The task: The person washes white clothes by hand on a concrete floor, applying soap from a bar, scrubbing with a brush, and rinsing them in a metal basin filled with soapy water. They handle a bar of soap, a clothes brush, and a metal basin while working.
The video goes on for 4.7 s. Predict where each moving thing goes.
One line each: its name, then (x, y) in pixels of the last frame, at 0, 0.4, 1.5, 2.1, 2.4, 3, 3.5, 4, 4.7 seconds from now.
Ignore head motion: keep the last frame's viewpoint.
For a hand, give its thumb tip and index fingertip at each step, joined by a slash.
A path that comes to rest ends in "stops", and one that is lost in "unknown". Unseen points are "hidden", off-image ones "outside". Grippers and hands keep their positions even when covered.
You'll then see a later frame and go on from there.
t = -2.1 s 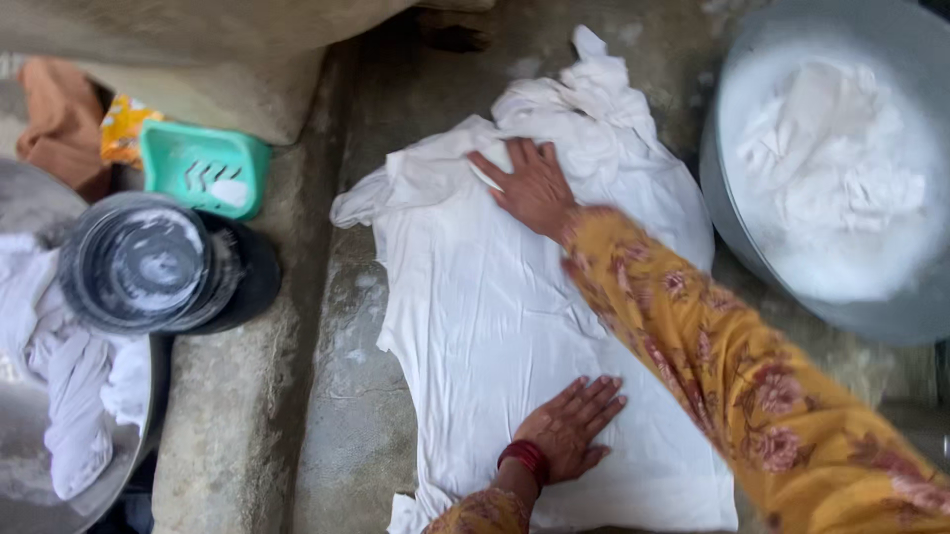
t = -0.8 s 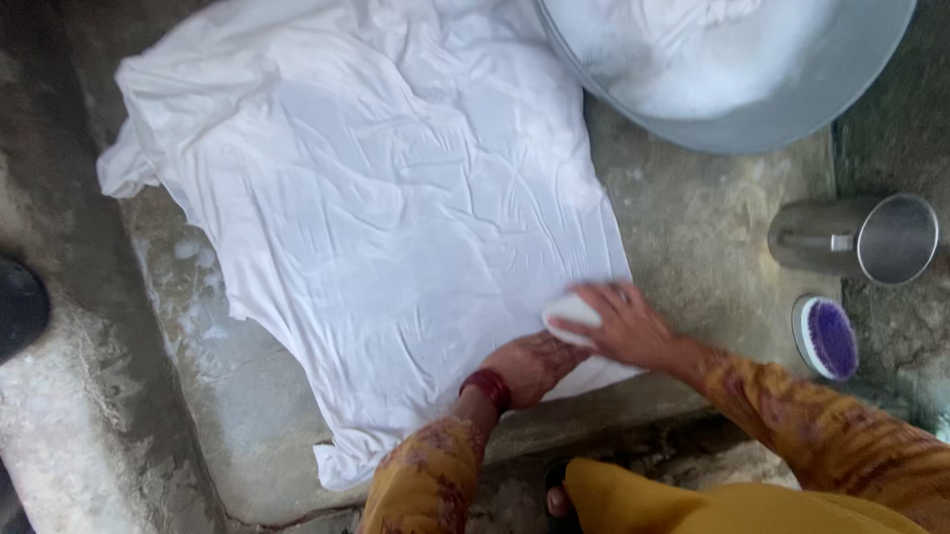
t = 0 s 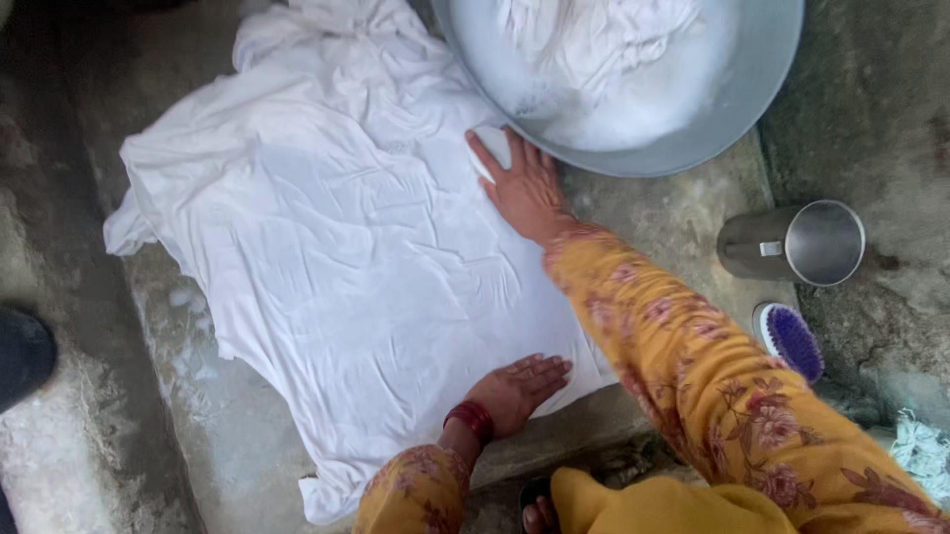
white scrub brush with orange bristles: (493, 151) (521, 267) (384, 327) (337, 289) (312, 165) (615, 214) (641, 249) stops
left hand: (533, 392)/(564, 373) (544, 399)/(574, 376) (431, 430)/(464, 398) (446, 431)/(473, 392) (449, 427)/(466, 376) (274, 308)/(219, 291) outside outside outside
right hand: (487, 186)/(475, 139) (529, 286)/(495, 259) (412, 356)/(360, 350) (378, 311)/(326, 295) (334, 184)/(307, 136) (599, 220)/(633, 178) (504, 326)/(491, 262) (505, 343)/(483, 272) (503, 334)/(483, 265)

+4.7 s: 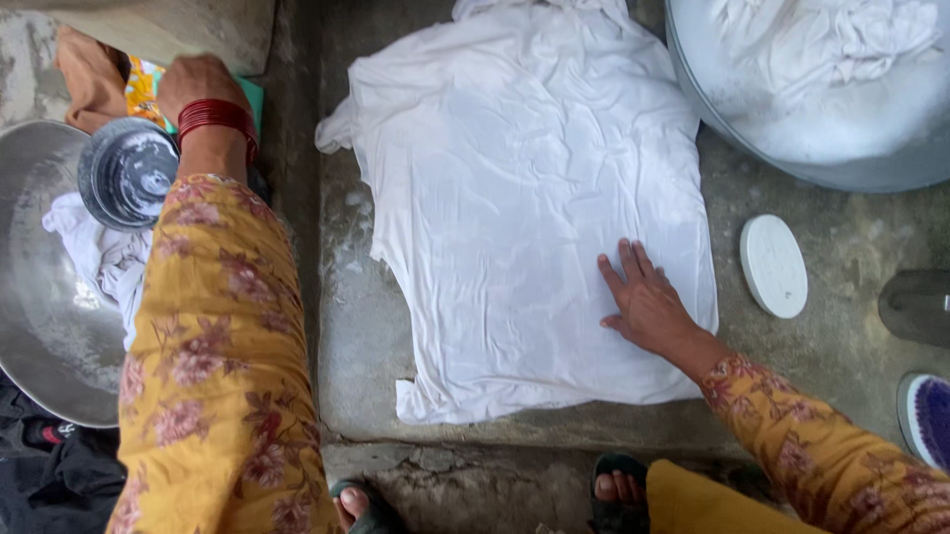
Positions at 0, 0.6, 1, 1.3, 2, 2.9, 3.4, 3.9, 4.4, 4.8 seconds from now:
left hand: (219, 86)/(214, 83) (498, 338)/(519, 319) (496, 338)/(524, 319) (487, 322)/(521, 302) (500, 321)/(532, 302) (482, 342)/(515, 323) (483, 357)/(509, 343) (504, 323)/(514, 309) (495, 319)/(518, 302) (498, 309)/(521, 293)
right hand: (605, 326)/(602, 256) (621, 365)/(608, 315) (618, 355)/(614, 311) (619, 359)/(614, 312) (621, 368)/(617, 313) (648, 388)/(642, 358) (657, 394)/(649, 362) (659, 394)/(654, 361) (657, 394)/(653, 361) (658, 403)/(652, 364)

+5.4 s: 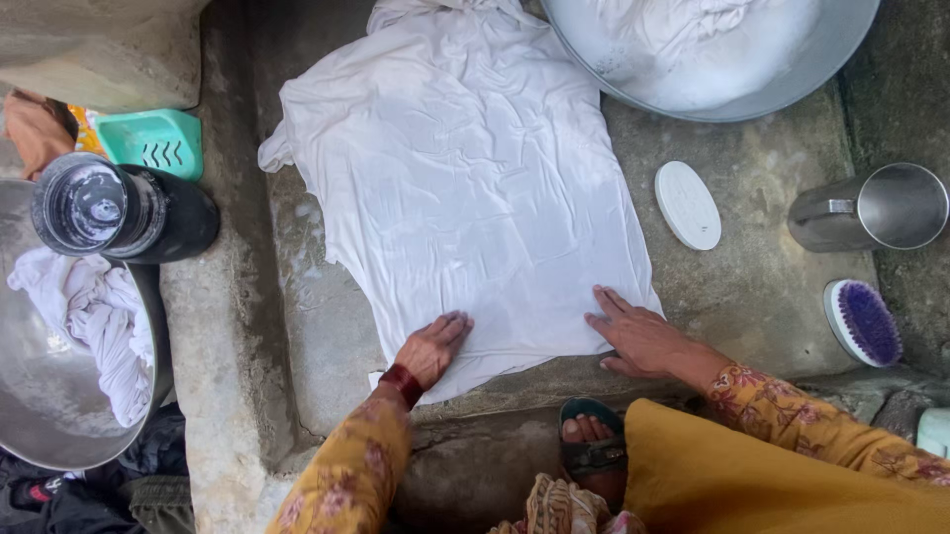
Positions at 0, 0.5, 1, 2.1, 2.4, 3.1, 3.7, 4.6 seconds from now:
left hand: (448, 331)/(469, 312) (456, 334)/(471, 317) (593, 287)/(612, 268) (600, 271)/(608, 261) (593, 288)/(607, 277) (585, 282)/(600, 269) (591, 283)/(606, 267) (267, 175)/(268, 172)
right hand: (607, 365)/(590, 314) (600, 328)/(600, 291) (630, 382)/(627, 317) (640, 388)/(632, 320) (640, 389)/(632, 322) (623, 376)/(607, 315) (632, 370)/(616, 307) (594, 320)/(586, 284)

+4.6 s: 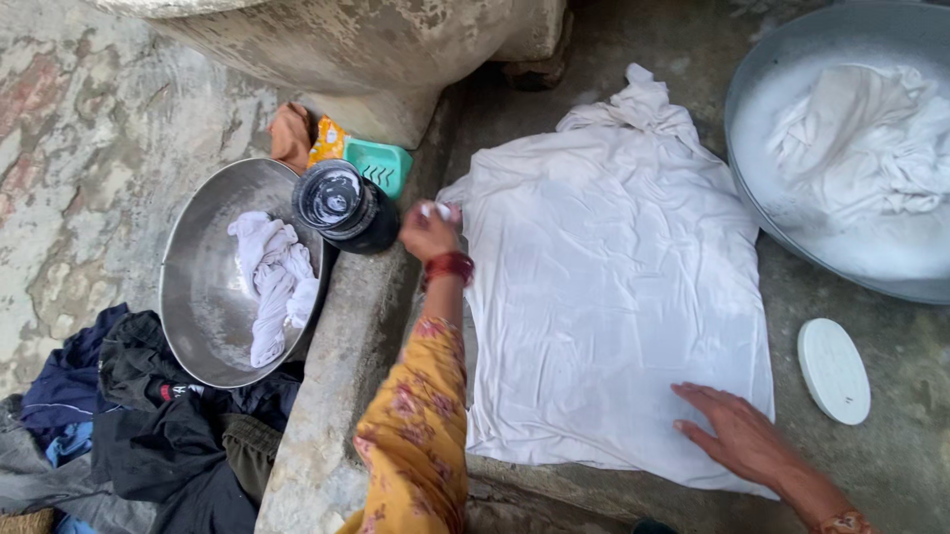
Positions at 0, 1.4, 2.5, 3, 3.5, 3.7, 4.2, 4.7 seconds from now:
white scrub brush with orange bristles: (833, 371) (716, 328) (709, 393) (715, 372) (702, 395) (714, 343) (706, 402) (734, 334)
small white soap bar: (435, 211) (453, 227) stops
left hand: (435, 207)/(436, 205) (688, 501)/(705, 452) (693, 505)/(708, 455) (690, 494)/(706, 445) (689, 494)/(704, 448) (688, 492)/(703, 447) (697, 499)/(708, 454) (695, 497)/(711, 452)
right hand: (679, 424)/(678, 387) (701, 350)/(705, 301) (701, 409)/(705, 355) (705, 408)/(691, 357) (702, 398)/(699, 347) (703, 385)/(693, 336) (696, 409)/(681, 351) (720, 378)/(716, 330)

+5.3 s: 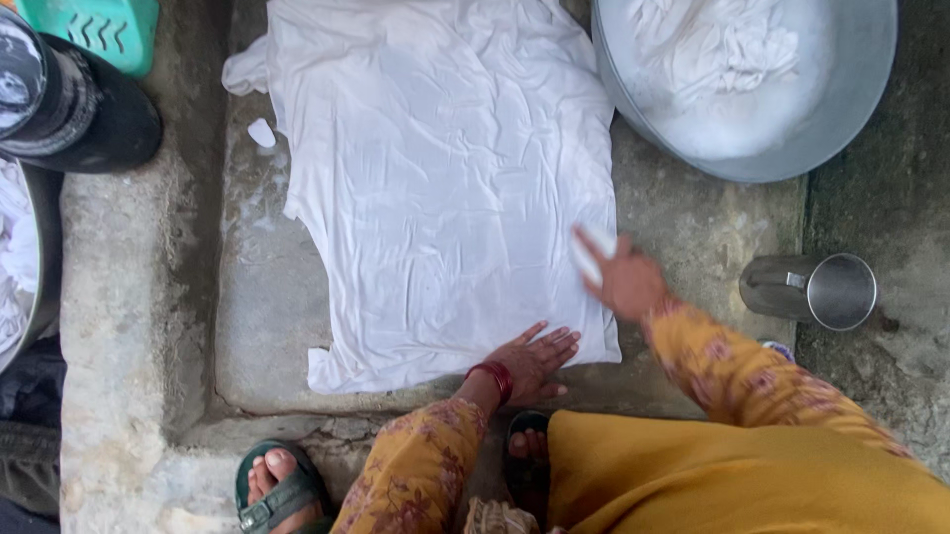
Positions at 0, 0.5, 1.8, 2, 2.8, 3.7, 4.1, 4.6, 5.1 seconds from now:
white scrub brush with orange bristles: (594, 255) (574, 313) (452, 295) (456, 261) (426, 286) (429, 312) (444, 249) (428, 317) (457, 240)
left hand: (562, 392)/(572, 348) (565, 394)/(571, 353) (460, 386)/(449, 335) (445, 399)/(430, 348) (445, 379)/(426, 335) stops
right hand: (575, 300)/(569, 250) (568, 320)/(546, 273) (455, 328)/(427, 280) (454, 291)/(438, 240) (426, 316)/(392, 265) (430, 339)/(390, 297) (441, 274)/(423, 222) (439, 351)/(391, 310) (449, 271)/(437, 214)

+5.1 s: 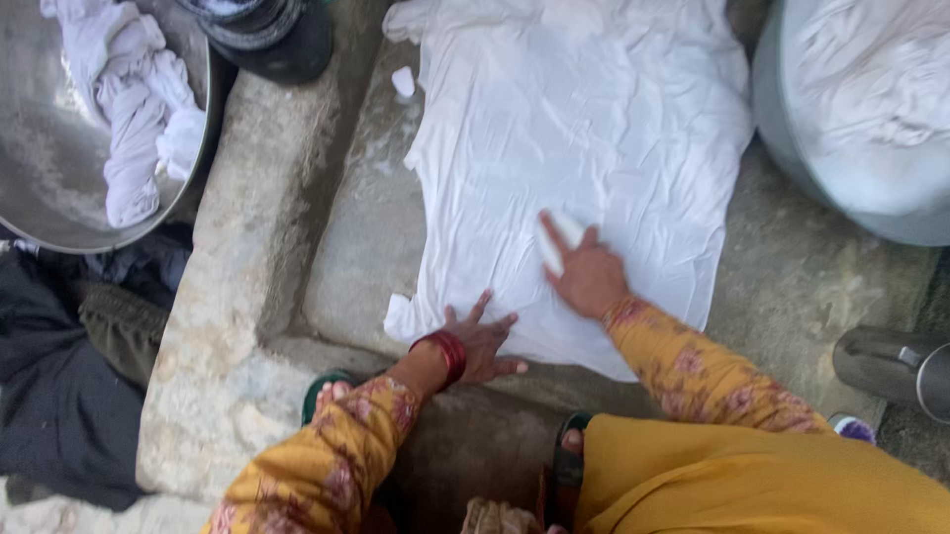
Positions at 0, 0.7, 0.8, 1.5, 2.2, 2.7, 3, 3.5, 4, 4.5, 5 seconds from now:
white T-shirt: (576, 163) (576, 163) (576, 163) (576, 163) (576, 163) (578, 251) (585, 244) (550, 219) (535, 183) (567, 179) (567, 179)
white scrub brush with orange bristles: (561, 242) (544, 222) (517, 289) (668, 313) (677, 297) (684, 286) (730, 323) (726, 354) (636, 389) (641, 287) (642, 290)
left hand: (524, 370)/(505, 331) (520, 388)/(507, 345) (508, 367)/(506, 342) (419, 93)/(416, 104) (469, 199)/(435, 153) (436, 219)/(427, 214) (366, 223)/(355, 218) (586, 315)/(612, 286) (684, 187)/(696, 150) (615, 370)/(618, 349) (627, 386)/(660, 356)
right hand: (546, 269)/(548, 212) (529, 245)/(523, 187) (516, 323)/(489, 273) (663, 296)/(690, 280) (665, 295)/(708, 273) (663, 285)/(702, 256) (720, 319)/(710, 293) (729, 367)/(713, 316) (633, 392)/(628, 347) (629, 293)/(660, 258) (627, 294)/(652, 255)

